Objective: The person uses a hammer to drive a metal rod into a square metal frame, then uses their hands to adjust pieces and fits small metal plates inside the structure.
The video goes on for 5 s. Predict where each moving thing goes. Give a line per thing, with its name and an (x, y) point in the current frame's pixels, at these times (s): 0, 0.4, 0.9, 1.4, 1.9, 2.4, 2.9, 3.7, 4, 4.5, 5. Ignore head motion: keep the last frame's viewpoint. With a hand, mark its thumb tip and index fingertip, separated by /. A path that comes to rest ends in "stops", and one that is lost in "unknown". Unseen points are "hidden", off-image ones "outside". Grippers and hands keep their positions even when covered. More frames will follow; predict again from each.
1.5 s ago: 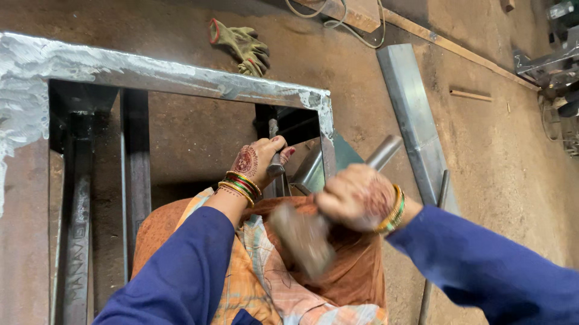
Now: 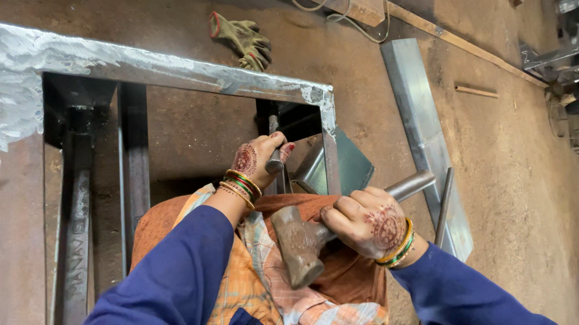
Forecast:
steel-handled sledge hammer: (333, 227) (340, 180) (352, 217) (349, 210) (351, 215) (351, 211) (349, 214) (326, 244) (335, 187) (346, 212) (345, 211)
metal chisel rod: (274, 146) (274, 147) (279, 157) (274, 146) (269, 142) (271, 144) (270, 143) (269, 139) (266, 141) (263, 141) (275, 145)
left hand: (291, 146)/(279, 148) (291, 148)/(280, 149) (296, 155)/(284, 159) (290, 147)/(279, 151) (287, 141)/(277, 143) (288, 145)/(277, 147) (287, 142)/(276, 144) (288, 138)/(276, 140) (284, 139)/(273, 140) (271, 151)/(274, 149) (285, 166)/(295, 157)
right hand: (336, 226)/(333, 217) (336, 186)/(340, 175) (351, 215)/(345, 200) (345, 213)/(343, 197) (345, 219)/(344, 204) (344, 214)/(343, 199) (342, 217)/(342, 202) (326, 236)/(321, 228) (334, 187)/(334, 182) (346, 212)/(341, 203) (341, 215)/(339, 200)

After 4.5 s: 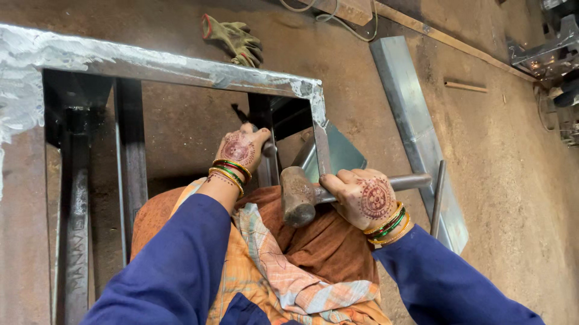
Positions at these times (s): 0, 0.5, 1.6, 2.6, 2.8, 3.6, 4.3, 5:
steel-handled sledge hammer: (333, 192) (332, 192) (334, 188) (334, 194) (330, 170) (346, 193) stops
metal chisel rod: (253, 132) (265, 133) (269, 131) (271, 130) (269, 129) (267, 131) (255, 133) (262, 138)
left hand: (261, 141)/(265, 140) (275, 153)/(284, 145) (274, 151)/(282, 139) (273, 144)/(280, 135) (271, 142)/(281, 136) (278, 144)/(274, 138) (274, 131)/(265, 132) (278, 140)/(268, 139)
right hand: (333, 193)/(328, 184) (329, 196)/(325, 181) (330, 193)/(327, 178) (322, 187)/(326, 179) (332, 175)/(331, 165) (342, 197)/(338, 181) stops

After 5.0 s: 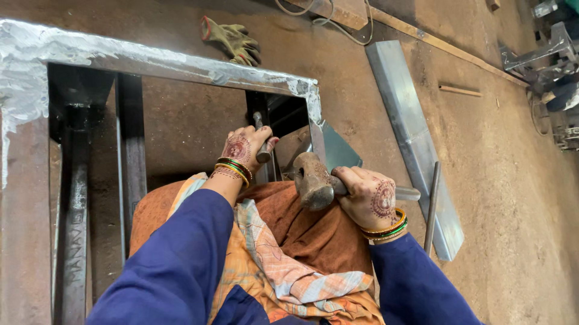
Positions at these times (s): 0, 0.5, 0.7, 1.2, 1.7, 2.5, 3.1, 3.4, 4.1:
steel-handled sledge hammer: (344, 185) (345, 185) (344, 184) (344, 186) (346, 185) (319, 214) (310, 164) (316, 208) (332, 185)
metal chisel rod: (261, 137) (258, 137) (271, 149) (264, 143) (256, 130) (266, 136) (264, 134) (266, 138) (260, 137)
left hand: (275, 138)/(266, 138) (277, 142)/(266, 142) (287, 157)/(277, 156) (274, 145)/(271, 143) (271, 127)/(263, 127) (279, 134)/(274, 133) (279, 136)/(272, 134) (279, 138)/(272, 136) (273, 134)/(268, 134)
right hand: (337, 190)/(335, 175) (339, 188)/(336, 173) (339, 189)/(335, 173) (338, 189)/(335, 175) (341, 184)/(337, 172) (313, 209)/(311, 200) (306, 171)/(308, 167) (309, 194)/(303, 189) (335, 188)/(329, 181)

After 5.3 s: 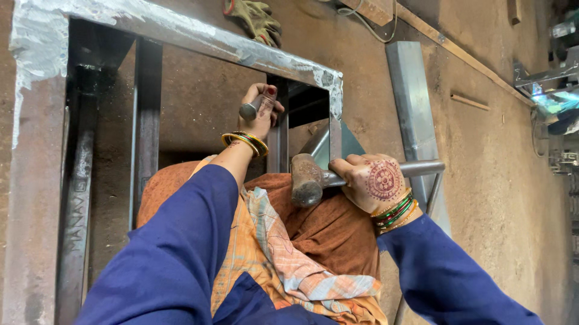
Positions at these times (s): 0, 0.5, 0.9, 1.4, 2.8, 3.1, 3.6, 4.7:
steel-handled sledge hammer: (342, 176) (327, 143) (328, 165) (361, 192) (351, 185) (351, 185) (345, 186) (327, 195)
metal chisel rod: (256, 104) (273, 114) (275, 115) (274, 123) (269, 129) (264, 127) (267, 131) (274, 131)
left hand: (273, 88)/(273, 94) (297, 105)/(287, 107) (294, 107)/(285, 109) (290, 117)/(281, 119) (285, 136)/(277, 124) (281, 132)/(272, 122) (284, 133)/(276, 122) (288, 131)/(281, 122)
right hand: (340, 177)/(336, 168) (321, 146)/(321, 139) (315, 163)/(321, 154) (357, 194)/(355, 180) (346, 188)/(346, 174) (350, 191)/(345, 174) (342, 187)/(338, 175) (319, 187)/(320, 186)

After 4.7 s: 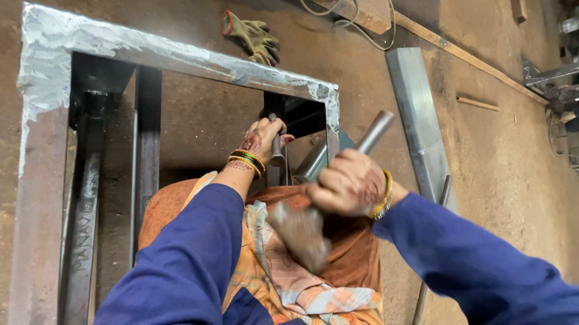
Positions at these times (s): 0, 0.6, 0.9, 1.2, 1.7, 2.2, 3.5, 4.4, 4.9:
steel-handled sledge hammer: (327, 197) (327, 159) (334, 205) (362, 172) (359, 255) hidden hidden hidden hidden
metal chisel rod: (275, 140) (272, 135) (274, 141) (270, 145) (251, 144) (236, 142) (236, 154) (309, 173) (378, 179)
left hand: (289, 139)/(281, 130) (283, 135)/(279, 129) (284, 137)/(279, 130) (279, 140)/(279, 137) (269, 137)/(262, 137) (258, 130)/(249, 135) (244, 143)/(246, 139) (294, 203)/(295, 186) (281, 137)/(290, 100)
right hand: (319, 190)/(320, 188) (322, 161)/(322, 154) (317, 192)/(314, 192) (360, 167)/(359, 164) (352, 267)/(356, 257) (336, 281)/(338, 271) (335, 281)/(340, 271) (338, 255)/(335, 238) (376, 183)/(389, 177)

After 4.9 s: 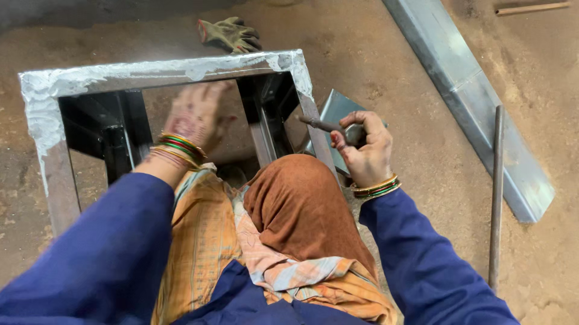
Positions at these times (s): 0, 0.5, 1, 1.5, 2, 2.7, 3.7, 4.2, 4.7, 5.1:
metal chisel rod: (333, 128) (284, 129) (297, 148) (294, 143) (291, 141) (288, 118) (283, 115) (287, 106) (276, 98) hidden
left hand: (232, 120)/(225, 82) (170, 98)/(137, 76) (167, 110)/(135, 87) (176, 112)/(141, 85) (175, 111)/(139, 84) (176, 112)/(142, 89) (174, 116)/(140, 87) unknown
right hand: (333, 134)/(344, 122) (286, 137)/(287, 131) (296, 151)/(299, 148) (294, 149)/(299, 145) (292, 144)/(296, 138) (294, 122)/(294, 120) (277, 116)/(279, 110) (287, 104)/(288, 101) (290, 98)/(285, 96) (281, 118)/(282, 119)

